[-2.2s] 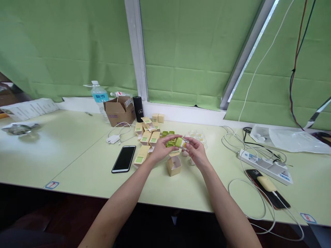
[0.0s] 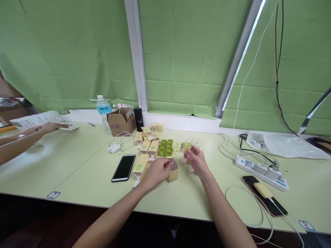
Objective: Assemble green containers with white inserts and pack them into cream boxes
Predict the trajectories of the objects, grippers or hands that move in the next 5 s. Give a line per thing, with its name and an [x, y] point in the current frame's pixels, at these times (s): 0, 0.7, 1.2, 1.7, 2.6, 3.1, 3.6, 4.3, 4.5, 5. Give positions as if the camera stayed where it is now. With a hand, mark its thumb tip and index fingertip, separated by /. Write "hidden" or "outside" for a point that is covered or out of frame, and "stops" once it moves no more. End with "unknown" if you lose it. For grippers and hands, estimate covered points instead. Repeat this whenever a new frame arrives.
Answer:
green container with white insert: [187, 147] [174, 157] [176, 163] [174, 165] [175, 168] [175, 167] hidden hidden hidden hidden
clear plastic lid: [187, 152] [172, 160] hidden hidden hidden hidden hidden hidden hidden hidden
left hand: [172, 163]/[174, 165] [173, 163]/[174, 164] [168, 163]/[177, 157] [170, 162]/[177, 156] [170, 161]/[178, 156] [175, 161]/[175, 160] [174, 164]/[176, 157] [172, 166]/[171, 166] [170, 165]/[170, 167] [168, 166]/[169, 169]
right hand: [187, 150]/[186, 145] [173, 163]/[174, 154] [179, 168]/[175, 159] [178, 165]/[175, 164] [179, 162]/[176, 166] [179, 162]/[180, 156] [178, 164]/[177, 158] [178, 166]/[178, 166] [179, 167]/[179, 168] [180, 168]/[179, 171]

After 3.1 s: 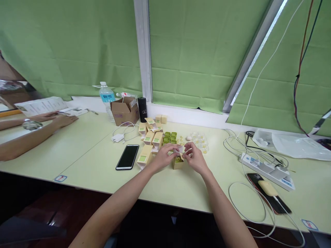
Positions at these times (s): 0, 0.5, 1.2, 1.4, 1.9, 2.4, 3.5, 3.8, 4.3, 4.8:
cream cardboard box: [178, 162] [178, 161] [178, 163] [177, 162] [177, 162] [177, 161] [177, 165] [179, 166] [174, 121] [172, 121]
left hand: [179, 153]/[179, 152] [178, 157]/[180, 149] [176, 158]/[175, 158] [174, 157]/[173, 159] [172, 158]/[172, 161] [171, 160]/[172, 164] [172, 167]/[185, 155] [174, 168]/[184, 163] [173, 124]/[175, 119] [171, 123]/[173, 118]
right hand: [183, 155]/[184, 149] [182, 156]/[181, 151] [182, 159]/[182, 158] [182, 159]/[183, 160] [184, 161]/[182, 163] [184, 162]/[180, 164] [195, 146]/[193, 148] [197, 147]/[195, 149] [199, 152]/[195, 154] [195, 158]/[190, 158]

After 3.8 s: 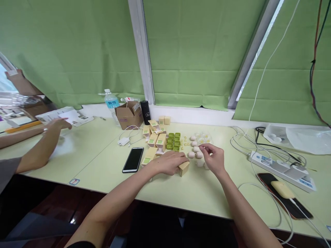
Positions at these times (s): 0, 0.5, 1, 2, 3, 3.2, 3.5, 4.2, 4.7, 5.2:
cream cardboard box: [183, 167] [177, 122] [175, 122] [172, 120] stops
green container: [176, 149] [176, 149] [176, 149] [176, 149] [176, 149] [176, 149] [177, 147] [173, 137] [175, 138] [176, 139]
left hand: [178, 169]/[188, 165] [176, 125]/[178, 119] [174, 124]/[176, 118] [179, 129]/[178, 124] [161, 155]/[165, 150] [171, 152]/[174, 150] [173, 151]/[176, 152] [174, 141]/[171, 133] [175, 143]/[174, 133] [179, 144]/[177, 133]
right hand: [201, 148]/[199, 149] [203, 153]/[199, 154] [199, 159]/[194, 159] [199, 159]/[194, 159] [182, 176]/[182, 178] [183, 175]/[183, 178] [185, 170]/[185, 173] [185, 150]/[181, 149] [185, 150]/[183, 152] [197, 143]/[194, 143]

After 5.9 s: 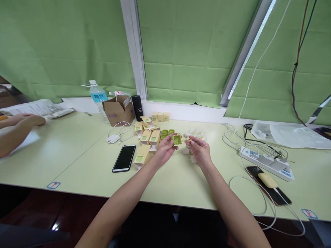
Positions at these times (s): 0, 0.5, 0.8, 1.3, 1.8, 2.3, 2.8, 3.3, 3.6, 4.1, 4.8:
green container: [177, 140] [179, 143] [180, 144] [182, 146] [182, 146] [181, 144] stops
small yellow loop clip: [187, 140] [185, 143] [184, 145] hidden hidden hidden hidden hidden [176, 142] [175, 144] hidden
left hand: [175, 141]/[177, 134] [177, 143]/[180, 138] [179, 146]/[182, 139] [181, 148]/[184, 141] [181, 149]/[184, 141] [179, 146]/[181, 139] [179, 147]/[180, 139] [179, 146]/[180, 139] [180, 147]/[179, 138] [182, 148]/[178, 140] [179, 146]/[180, 141]
right hand: [190, 141]/[190, 138] [188, 145]/[185, 141] [187, 146]/[183, 145] [186, 146]/[182, 146] [186, 147]/[181, 146] [184, 150]/[181, 145] [185, 149]/[179, 145] [183, 150]/[179, 144] [183, 149]/[180, 145] [181, 149]/[178, 150] [185, 148]/[179, 146]

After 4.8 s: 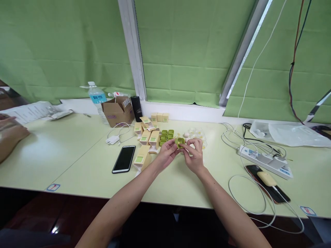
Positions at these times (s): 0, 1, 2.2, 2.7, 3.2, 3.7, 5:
white rounded insert: hidden [202, 161] [185, 144] [185, 145] [180, 142] [180, 146] [179, 146]
left hand: [179, 146]/[180, 141] [179, 143]/[175, 136] [181, 144]/[180, 137] [182, 147]/[182, 139] [181, 145]/[178, 136] [182, 147]/[184, 141] [181, 149]/[182, 144]
right hand: [184, 148]/[178, 145] [203, 161]/[199, 155] [184, 143]/[183, 143] [183, 143]/[182, 144] [182, 143]/[181, 143] [182, 149]/[178, 141] [181, 151]/[181, 138]

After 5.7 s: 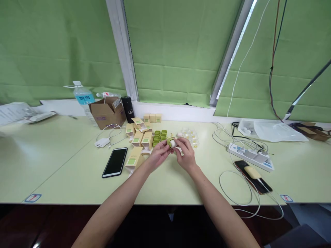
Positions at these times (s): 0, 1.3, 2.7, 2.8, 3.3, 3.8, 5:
green container: [172, 142] [167, 139] [172, 143] [172, 143] [174, 144] [172, 143] [165, 154]
clear plastic lid: hidden [199, 140] [178, 144] [178, 144] [177, 146] [176, 145] [166, 159]
left hand: [171, 145]/[173, 141] [169, 145]/[166, 135] [172, 148]/[172, 138] [172, 148]/[172, 138] [171, 146]/[173, 140] [170, 145]/[172, 139] [143, 153]/[134, 142]
right hand: [177, 148]/[174, 139] [197, 144]/[202, 137] [176, 149]/[178, 141] [176, 149]/[178, 141] [176, 149]/[178, 142] [174, 150]/[177, 142] [165, 159]/[166, 151]

